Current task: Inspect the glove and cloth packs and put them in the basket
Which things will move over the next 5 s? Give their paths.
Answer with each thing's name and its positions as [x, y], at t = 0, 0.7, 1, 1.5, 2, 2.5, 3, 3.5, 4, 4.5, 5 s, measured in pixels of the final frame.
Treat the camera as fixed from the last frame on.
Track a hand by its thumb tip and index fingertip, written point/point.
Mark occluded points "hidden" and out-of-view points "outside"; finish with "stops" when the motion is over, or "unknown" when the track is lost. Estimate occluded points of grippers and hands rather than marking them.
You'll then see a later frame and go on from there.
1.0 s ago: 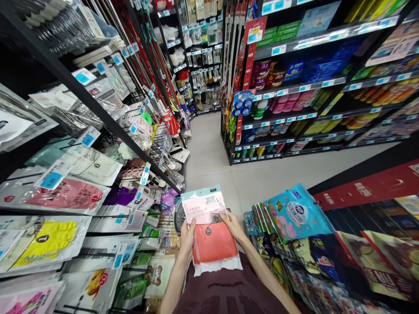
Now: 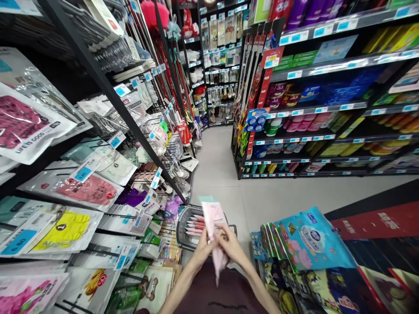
red and pink glove pack: [215, 234] [208, 244] [211, 242] [215, 235] [216, 237] [217, 236] [220, 226] [213, 234] [214, 242] [217, 246] [214, 250]
left hand: [218, 239]/[215, 222] [194, 230]/[199, 227] [200, 234]/[200, 228] [205, 229]/[205, 223] [208, 229]/[207, 223] [206, 229]/[205, 223] [217, 236]/[211, 220] [204, 230]/[203, 221] [200, 221]/[201, 216] [204, 221]/[206, 218] [203, 225]/[204, 223]
right hand: [217, 233]/[215, 226] [220, 230]/[216, 228] [222, 231]/[219, 228] [226, 226]/[223, 225] [229, 224]/[225, 224] [229, 225]/[225, 223] [228, 226]/[226, 218] [226, 226]/[226, 218] [226, 220]/[221, 218] [227, 224]/[223, 224] [223, 226]/[220, 226]

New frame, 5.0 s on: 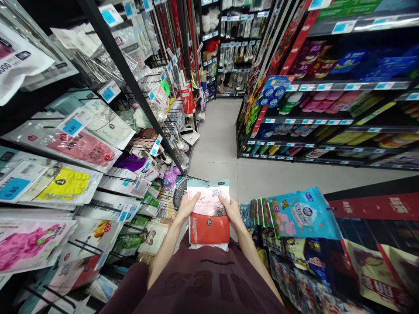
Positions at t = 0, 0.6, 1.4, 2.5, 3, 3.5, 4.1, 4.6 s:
red and pink glove pack: [209, 215] [211, 214] [212, 213] [190, 219] [183, 239] [154, 278] [137, 280] [130, 283]
left hand: [200, 193]/[201, 191] [203, 192]/[202, 192] [199, 215]/[202, 214] [160, 221]/[164, 218] unknown
right hand: [220, 195]/[217, 195] [223, 196]/[220, 196] [220, 204]/[220, 201] unknown

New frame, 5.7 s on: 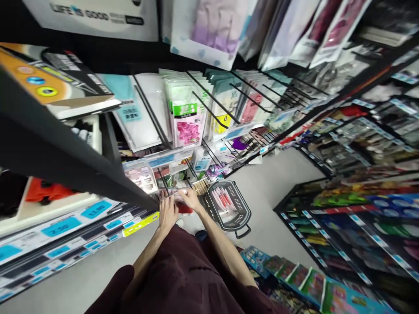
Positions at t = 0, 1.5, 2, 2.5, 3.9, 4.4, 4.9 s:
red and pink glove pack: [181, 203] [167, 165] [162, 169] stops
left hand: [175, 205]/[174, 192] [181, 180]/[173, 159] [198, 225]/[199, 227] unknown
right hand: [179, 191]/[178, 193] [215, 229]/[214, 230] [214, 232]/[215, 232] [223, 241]/[224, 243] [246, 236]/[243, 235] [232, 215]/[233, 213] [226, 214]/[227, 215]

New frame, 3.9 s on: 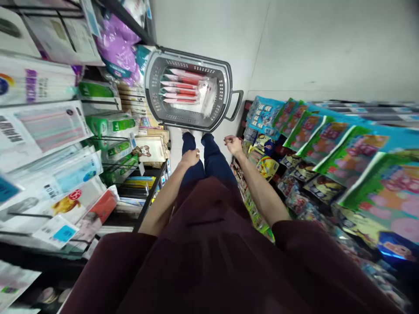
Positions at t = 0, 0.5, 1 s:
left hand: [198, 155]/[200, 152] [194, 160]/[186, 148] [188, 151]/[182, 142]
right hand: [228, 140]/[225, 139] [203, 116]/[203, 111] [200, 113]/[204, 109]

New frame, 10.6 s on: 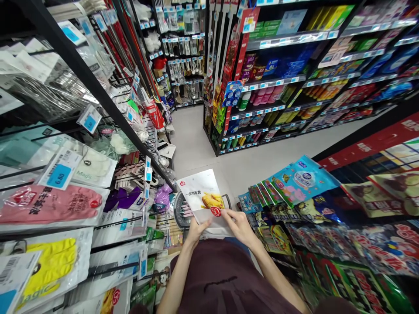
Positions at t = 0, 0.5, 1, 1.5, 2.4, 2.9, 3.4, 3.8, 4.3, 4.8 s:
white disposable glove pack: [204, 201] [206, 208] [203, 210] [201, 208] [208, 203] [210, 205] [200, 206] [207, 216] [210, 214] [212, 208]
left hand: [212, 220]/[210, 211] [216, 230]/[215, 216] [209, 224]/[207, 213] [204, 221]/[201, 212] [199, 219]/[198, 212] [198, 218]/[195, 211] [200, 218]/[199, 208] [198, 221]/[201, 215] [201, 221]/[202, 215] [224, 224]/[212, 213]
right hand: [223, 212]/[217, 215] [225, 223]/[221, 223] [215, 225]/[215, 223] [214, 224]/[215, 219] [216, 214]/[216, 210] [221, 209]/[219, 212] [209, 228]/[201, 226] [221, 213]/[220, 211] [223, 213]/[224, 214] [224, 231]/[219, 223]

